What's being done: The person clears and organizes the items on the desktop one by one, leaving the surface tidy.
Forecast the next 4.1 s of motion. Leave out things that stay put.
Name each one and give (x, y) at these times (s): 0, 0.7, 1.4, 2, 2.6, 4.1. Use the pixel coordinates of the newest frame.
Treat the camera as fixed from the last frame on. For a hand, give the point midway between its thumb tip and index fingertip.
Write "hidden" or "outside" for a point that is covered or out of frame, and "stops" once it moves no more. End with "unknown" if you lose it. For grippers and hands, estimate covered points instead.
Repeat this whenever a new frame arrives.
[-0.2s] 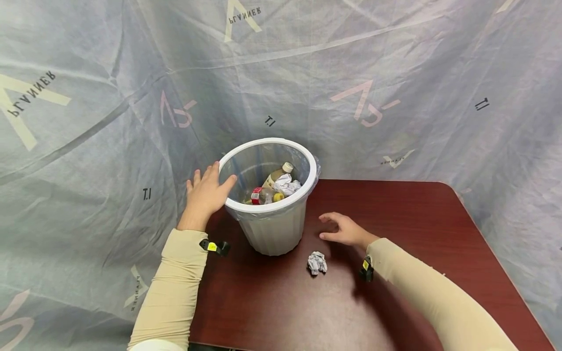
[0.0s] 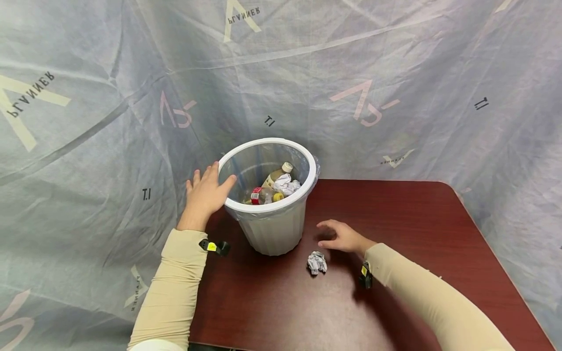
crumpled white paper ball: (317, 262) (317, 262) (323, 245) (335, 201) (340, 145) (310, 169)
right hand: (319, 236) (314, 258) (322, 244) (335, 200) (340, 142) (315, 141)

